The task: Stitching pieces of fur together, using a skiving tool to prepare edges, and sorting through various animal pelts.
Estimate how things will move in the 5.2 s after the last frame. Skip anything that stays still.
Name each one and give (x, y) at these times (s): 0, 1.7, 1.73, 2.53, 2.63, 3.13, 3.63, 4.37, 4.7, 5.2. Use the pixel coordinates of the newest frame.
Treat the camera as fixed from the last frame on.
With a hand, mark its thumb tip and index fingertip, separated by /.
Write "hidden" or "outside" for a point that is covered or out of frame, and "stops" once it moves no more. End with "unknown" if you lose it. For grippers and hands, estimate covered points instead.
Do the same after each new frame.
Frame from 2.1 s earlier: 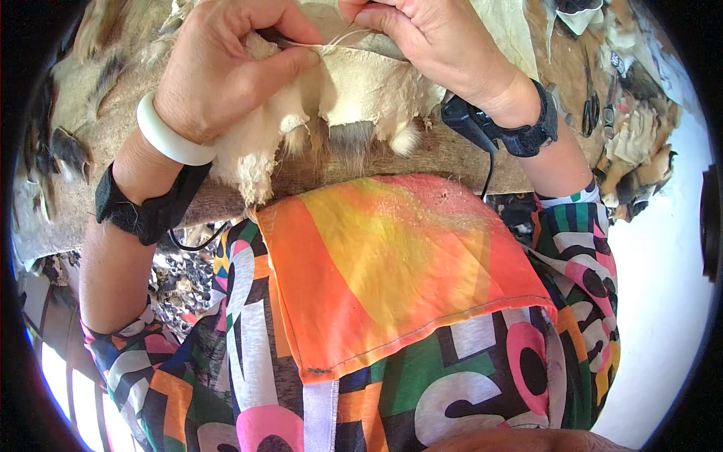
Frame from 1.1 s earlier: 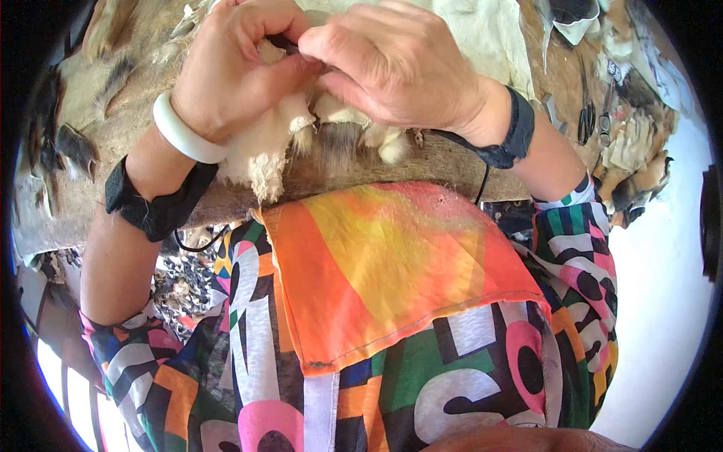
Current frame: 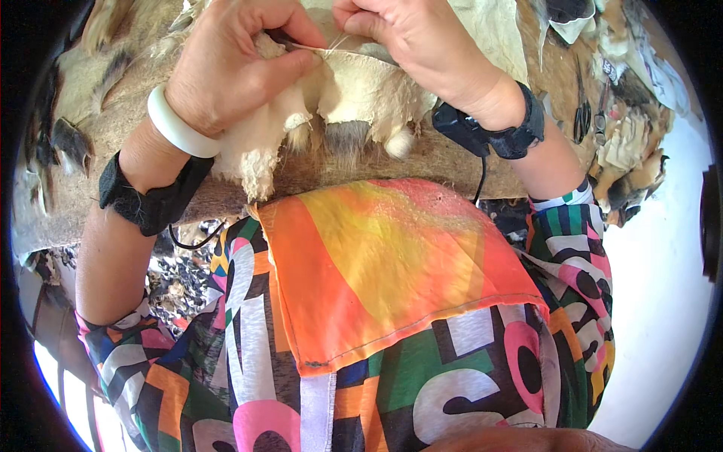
stitched dark fur panel with cream backing: (361, 62) (375, 42) (379, 27) outside stops
sewing needle with thread: (337, 40) (403, 3) (443, 31) (574, 197) (569, 197) (573, 179) (573, 183) hidden hidden hidden
left hand: (297, 62)/(302, 48) (324, 39)/(324, 35) (320, 39)/(318, 35) (345, 103)/(352, 35) (354, 115)/(368, 46) (307, 103)/(317, 46) (279, 123)/(298, 69) (284, 104)/(303, 76) (308, 104)/(335, 62) (278, 111)/(298, 51)
right hand: (355, 26)/(350, 17) outside outside (573, 201)/(572, 199) (570, 200)/(570, 199) (572, 184)/(570, 182) (572, 189)/(573, 185) (569, 181)/(568, 178) (606, 159)/(603, 147) (401, 115)/(396, 41)

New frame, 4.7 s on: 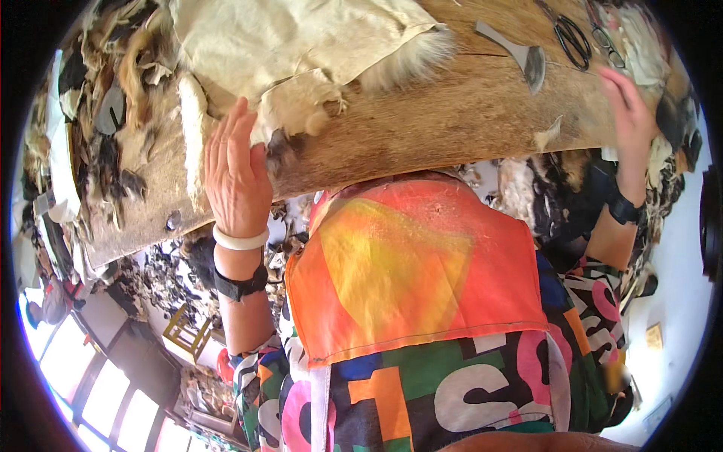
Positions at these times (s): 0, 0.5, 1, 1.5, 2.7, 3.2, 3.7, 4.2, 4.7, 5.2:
metal skiving knife: (521, 58) (521, 58) (521, 58) (521, 58) (521, 58) (524, 45) (526, 33) (555, 19) (309, 55) (321, 54)
cream fur offcut strip: (194, 130) (194, 130) (191, 86) (193, 112) (193, 112) (193, 112) (193, 112) (193, 112) (193, 112) (229, 54)
left hand: (255, 144)/(254, 110) (242, 154)/(234, 112) (224, 124)/(232, 111) (255, 160)/(255, 101) (303, 169)/(296, 88) (303, 157)/(263, 95) (244, 154)/(231, 126) (250, 141)/(228, 101) (260, 115)/(249, 71) (253, 103)/(248, 66)
right hand: (606, 89)/(598, 78) (327, 130)/(293, 76) (319, 142)/(254, 107) (312, 144)/(260, 99) (491, 35)/(479, 13) outside (524, 36)/(526, 23) outside (300, 22)/(293, 36) (296, 77)/(294, 74)

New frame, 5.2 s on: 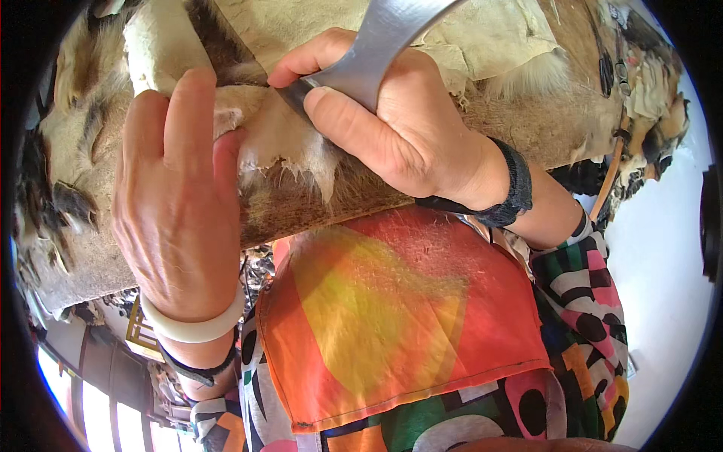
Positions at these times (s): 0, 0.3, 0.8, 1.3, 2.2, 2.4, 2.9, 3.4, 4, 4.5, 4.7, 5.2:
stitched dark fur panel with cream backing: (316, 20) (316, 20) (316, 20) (316, 20) outside (393, 73) (411, 108) (443, 54) (409, 105) (439, 138) (459, 37) (448, 42)
metal skiving knife: (361, 62) (326, 40) (375, 76) (350, 31) outside (493, 69) (612, 14) (341, 120) (358, 108) (374, 98) (340, 107) (349, 109)
cream fur offcut strip: (167, 54) (252, 28) (162, 116) (312, 386) hidden hidden hidden hidden hidden hidden hidden hidden
left hand: (216, 135)/(207, 66) (231, 128)/(248, 93) (193, 170)/(204, 156) (243, 450)/outside (299, 147)/(302, 99) (226, 257)/(209, 204) (373, 207)/(361, 196) (375, 205)/(365, 212) (380, 194)/(380, 187) (371, 192)/(378, 193) (379, 194)/(379, 195) (379, 187)/(376, 190)
right hand: (310, 105)/(299, 88) (300, 88)/(303, 67) (317, 164)/(300, 131) (316, 150)/(307, 113) (529, 18)/(531, 11) (539, 122)/(539, 101) unknown

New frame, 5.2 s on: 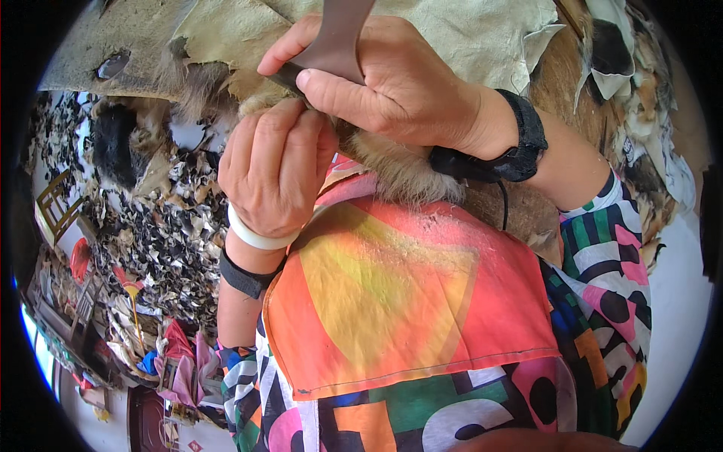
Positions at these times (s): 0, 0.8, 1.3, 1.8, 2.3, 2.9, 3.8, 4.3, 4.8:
stitched dark fur panel with cream backing: (435, 28) (445, 38) (268, 53) (452, 30) (465, 26) (429, 16) outside outside outside
metal skiving knife: (331, 54) (350, 69) (386, 65) (351, 58) (358, 56) (280, 35) outside (264, 19) (259, 16)
left hand: (313, 118)/(310, 105) (310, 132)/(313, 113) (306, 121)/(307, 111) (316, 128)/(312, 121) (317, 138)/(305, 136) (239, 142)/(226, 147) (228, 77)/(204, 78) (232, 92)/(215, 83) (233, 87)/(224, 90)
right hand: (310, 76)/(282, 65) (332, 99)/(307, 80) (349, 85)/(319, 82) (313, 86)/(291, 74) (303, 101)/(277, 81) (260, 82)/(241, 67) (234, 11)/(231, 30) (232, 51)/(232, 52) (233, 48)/(229, 49)

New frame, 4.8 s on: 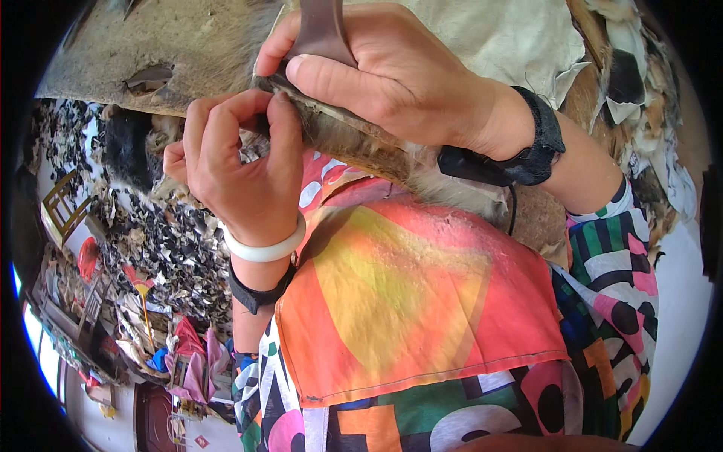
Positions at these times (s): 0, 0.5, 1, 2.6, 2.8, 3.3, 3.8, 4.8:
stitched dark fur panel with cream backing: (474, 28) (466, 27) (480, 39) (456, 22) (456, 22) (456, 22) (468, 34) (571, 194)
metal skiving knife: (321, 40) (325, 44) (287, 33) (288, 33) (342, 52) (576, 103) (555, 142) hidden
left hand: (279, 103)/(273, 107) (275, 100)/(270, 110) (274, 88)/(274, 95) (229, 109)/(222, 112) (151, 115)/(101, 123) (222, 61)/(203, 36) (247, 43)/(241, 43) outside
right hand: (299, 73)/(285, 69) (296, 73)/(286, 74) (286, 56)/(274, 67) (266, 56)/(262, 59) (294, 14)/(278, 39) (569, 97)/(560, 96) (552, 153)/(569, 140) (622, 341)/(638, 313)

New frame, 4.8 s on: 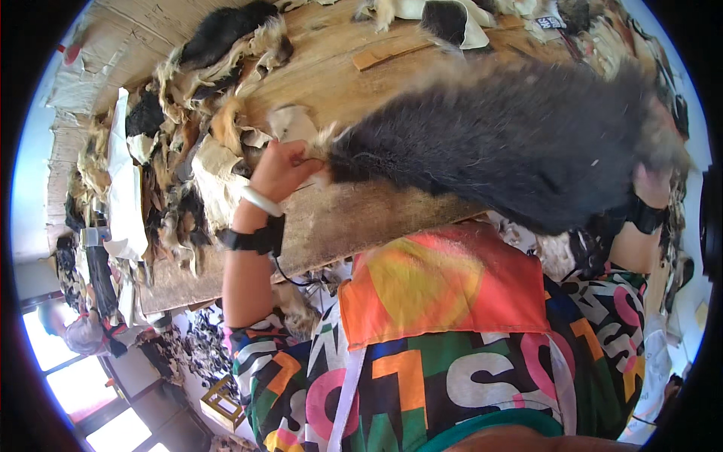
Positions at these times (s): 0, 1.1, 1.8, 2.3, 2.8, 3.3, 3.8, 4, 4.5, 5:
stitched dark fur panel with cream backing: (497, 136) (421, 165) (418, 162) (347, 42) (375, 159) stops
large cream pelt with tan legs: (407, 9) (407, 9) (407, 9) (407, 9) (407, 9) outside (490, 22) (483, 81) (397, 64) (380, 91)
left hand: (307, 171)/(311, 163) (218, 218)/(211, 202) (203, 224)/(202, 215) (124, 206)/(117, 202) (263, 266)/(253, 223) (355, 268)/(346, 223) (326, 233)/(312, 179) (347, 149)/(317, 64) (305, 100)/(291, 81) (243, 103)/(241, 100)
right hand: (629, 143)/(612, 109) (495, 68)/(492, 70) (490, 57)/(487, 58) (549, 3)/(545, 1) (500, 34)/(494, 33) outside outside outside outside (455, 6)/outside

